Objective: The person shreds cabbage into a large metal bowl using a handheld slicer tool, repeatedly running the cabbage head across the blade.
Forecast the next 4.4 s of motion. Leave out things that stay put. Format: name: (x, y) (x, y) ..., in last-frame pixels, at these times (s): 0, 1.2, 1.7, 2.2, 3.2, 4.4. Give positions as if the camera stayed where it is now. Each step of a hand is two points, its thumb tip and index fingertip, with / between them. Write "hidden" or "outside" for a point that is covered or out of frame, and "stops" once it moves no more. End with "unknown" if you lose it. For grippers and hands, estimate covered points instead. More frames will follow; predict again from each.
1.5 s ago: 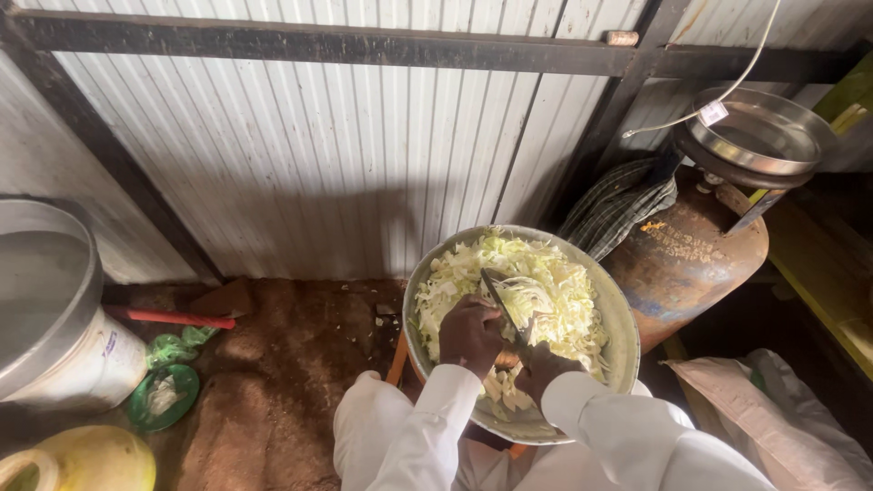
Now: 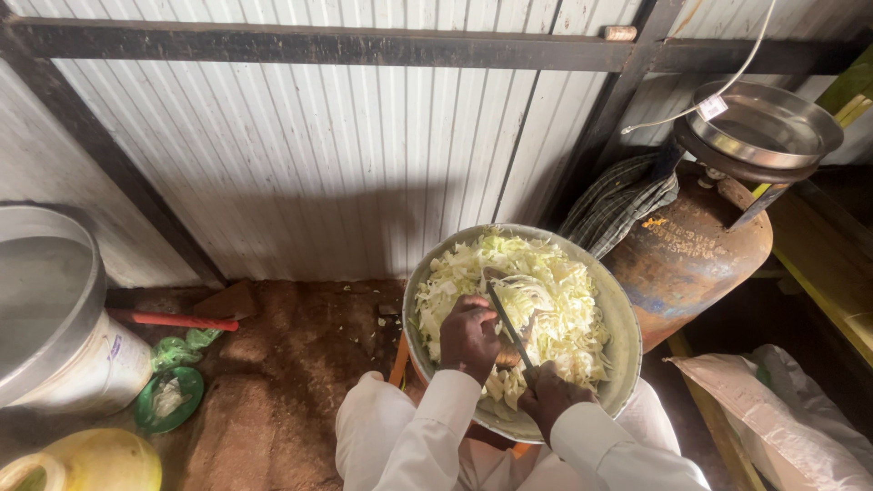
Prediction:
long knife with wooden handle: (522, 355) (532, 385) (534, 359) (522, 342) (535, 382) (577, 361)
left hand: (484, 321)/(492, 313) (490, 319)/(493, 319) (491, 315)/(494, 303) (486, 314)/(493, 307) (494, 325)/(498, 315) (539, 328)/(521, 287)
right hand: (524, 392)/(536, 384) (548, 441)/(549, 432) (530, 388)/(541, 389) (519, 376)/(527, 375) (532, 423)/(546, 424) (571, 394)/(574, 384)

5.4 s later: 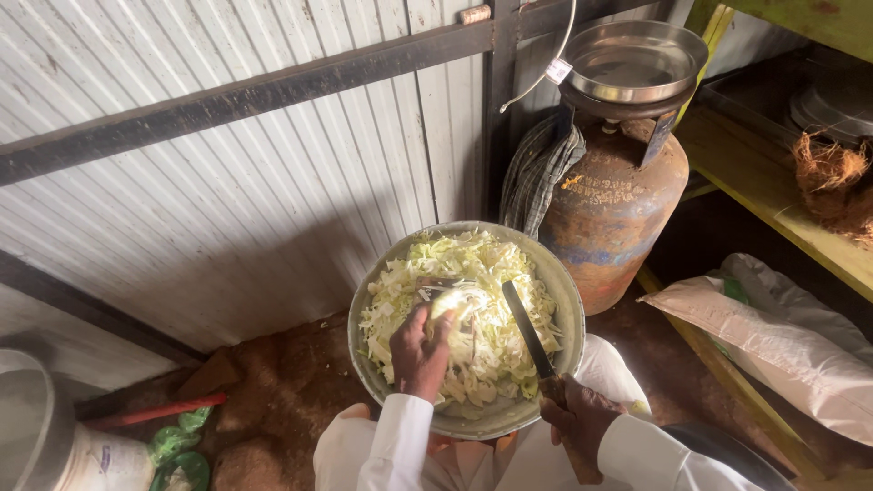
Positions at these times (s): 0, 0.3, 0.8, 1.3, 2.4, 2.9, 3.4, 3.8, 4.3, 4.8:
long knife with wooden handle: (543, 368) (542, 369) (540, 364) (544, 361) (541, 371) (527, 386) (521, 391) (479, 371) (467, 360) (463, 348)
small cabbage chunk: (443, 308) (430, 300) (459, 313) (465, 320) (437, 299) (420, 317) (431, 322) stops
left hand: (445, 313)/(444, 306) (430, 318)/(426, 296) (470, 323)/(467, 312) (483, 332)/(469, 308) (450, 303)/(424, 283) (412, 326)/(409, 295) (443, 340)/(420, 301) (445, 334)/(415, 303) (431, 340)/(421, 310) (429, 336)/(426, 313)
right hand: (543, 404)/(544, 397) (544, 406)/(546, 401) (531, 399)/(533, 397) (535, 395)/(534, 387) (535, 409)/(539, 412) (520, 420)/(522, 413) (517, 424)/(520, 420) (477, 401)/(480, 392) (461, 390)/(468, 388) (460, 380)/(469, 369)

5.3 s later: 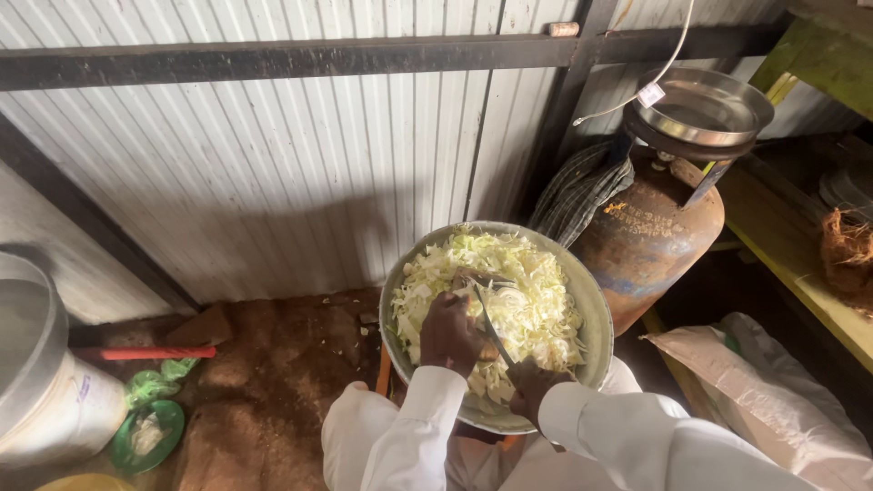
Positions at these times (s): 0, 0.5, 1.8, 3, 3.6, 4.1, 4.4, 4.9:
long knife with wooden handle: (505, 356) (500, 343) (493, 336) (510, 367) (507, 342) (506, 350) (528, 367) (501, 348)
right hand: (515, 400)/(519, 381) (498, 379)/(512, 371) (489, 372)/(503, 365) (515, 405)/(521, 391) (508, 376)/(521, 370) (513, 391)/(520, 372) (528, 401)/(540, 392) (503, 381)/(519, 379)

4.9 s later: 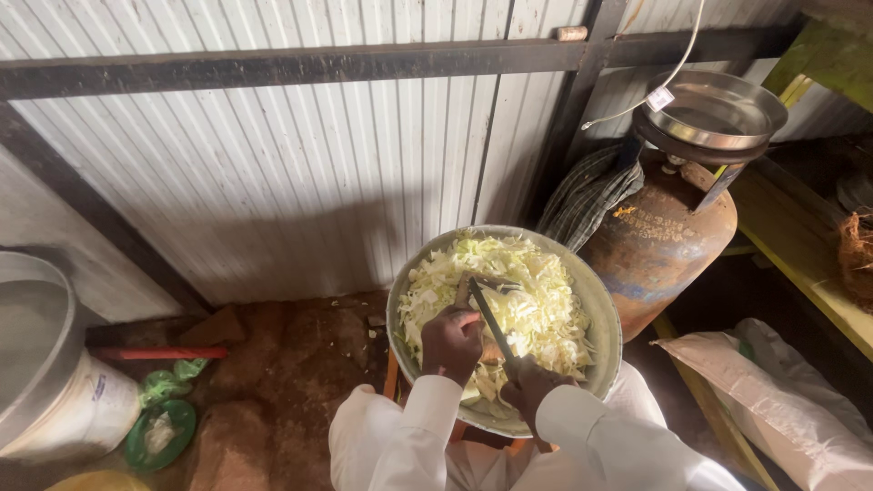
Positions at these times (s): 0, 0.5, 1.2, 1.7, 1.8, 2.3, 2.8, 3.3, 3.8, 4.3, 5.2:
long knife with wooden handle: (506, 351) (501, 345) (520, 382) (560, 422) (570, 421) (615, 401) (620, 401) (620, 411) (619, 415) (614, 418) (551, 368)
left hand: (474, 320)/(478, 313) (472, 320)/(477, 315) (478, 317)/(472, 294) (482, 317)/(488, 267) (488, 324)/(502, 273) (501, 353)/(512, 318) (539, 357)/(524, 330) (527, 314)/(529, 304) (532, 322)/(527, 307) (520, 319)/(514, 303) (482, 310)/(493, 282)
right hand: (508, 384)/(524, 382) (506, 384)/(512, 371) (528, 431)/(532, 406) (573, 460)/(581, 438) (583, 463)/(592, 442) (626, 435)/(630, 452) (620, 442)/(629, 441) (621, 450)/(629, 446) (615, 455)/(624, 450) (614, 460)/(620, 460) (548, 393)/(548, 391)

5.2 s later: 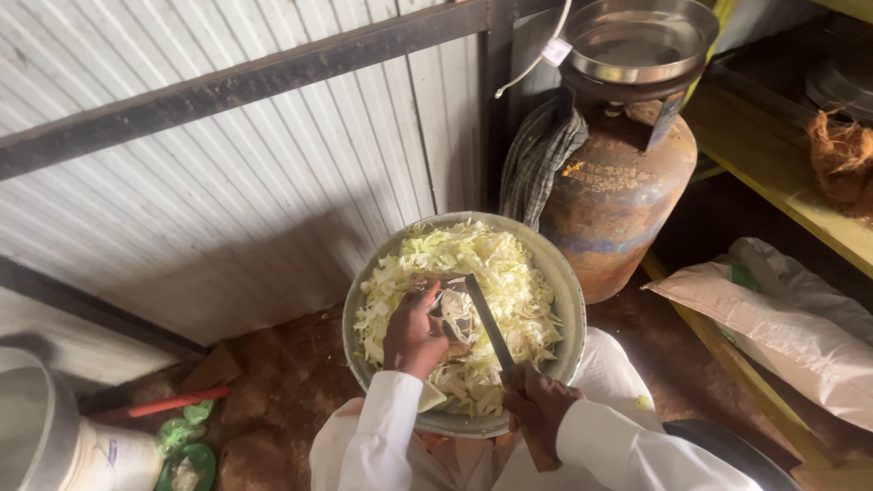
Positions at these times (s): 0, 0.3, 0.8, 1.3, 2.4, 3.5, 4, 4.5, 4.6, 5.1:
long knife with wooden handle: (506, 364) (478, 350) (478, 349) (488, 362) (484, 339) (556, 357) (570, 363) (580, 371) (562, 377) (558, 393)
round cabbage half: (430, 396) (430, 396) (430, 396) (430, 396) (430, 396) (430, 396) (430, 396) (432, 383) (417, 380) (419, 383)
small pale cabbage scrap: (454, 310) (443, 314) (440, 320) (440, 323) hidden hidden hidden hidden hidden hidden
left hand: (429, 319)/(434, 288) (436, 319)/(438, 296) (439, 321)/(440, 302) (439, 326)/(440, 307) (443, 333)/(444, 313) (493, 338)/(498, 302) (500, 351)/(511, 319) (399, 352)/(403, 325) (396, 368)/(392, 335) (435, 394)/(402, 350)
right hand: (505, 392)/(508, 388) (479, 381)/(485, 374) (479, 383)/(491, 375) (510, 413)/(500, 400) (499, 389)/(491, 370) (552, 394)/(556, 381) (565, 400)/(569, 396) (565, 416)/(575, 405) (558, 421)/(562, 408) (553, 437)/(557, 418)

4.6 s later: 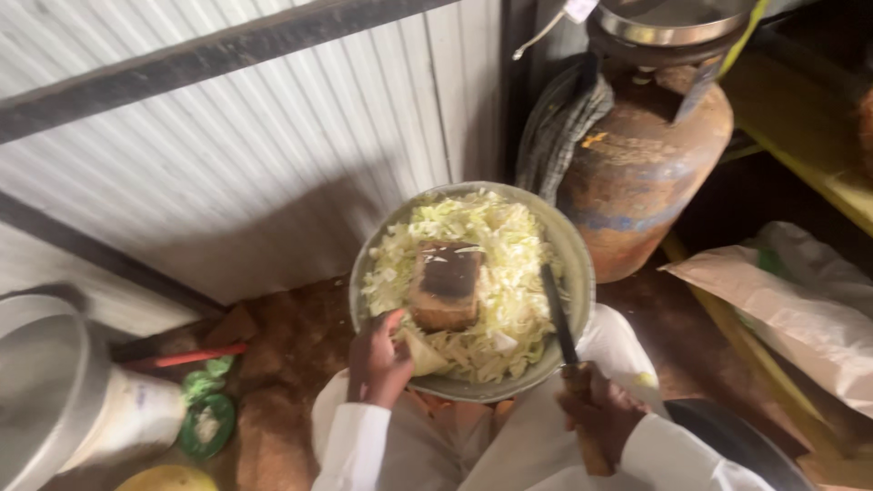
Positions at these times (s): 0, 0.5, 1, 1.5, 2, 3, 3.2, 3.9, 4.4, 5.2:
long knife with wooden handle: (569, 356) (565, 372) (558, 370) (562, 367) (577, 376) stops
round cabbage half: (420, 353) (422, 356) (417, 345) (412, 318) (424, 319) (443, 300) (455, 298) (457, 270) (446, 292) (443, 290)
left hand: (404, 340)/(401, 308) (440, 367)/(409, 323) (433, 370)/(403, 309) (413, 359)/(398, 283) (415, 358)/(412, 268) (442, 325)/(439, 262) (457, 322)/(454, 267) (436, 298)/(463, 264) (431, 327)/(445, 297) (440, 319)/(400, 275)
right hand: (563, 399)/(568, 386) (556, 414)/(563, 396) (552, 410)/(558, 393) (560, 412)/(564, 389) (571, 365)/(565, 363) (576, 379)/(568, 390) (578, 380)/(568, 392) (571, 393)/(565, 402) (575, 415)/(584, 398) (576, 419)/(579, 402)

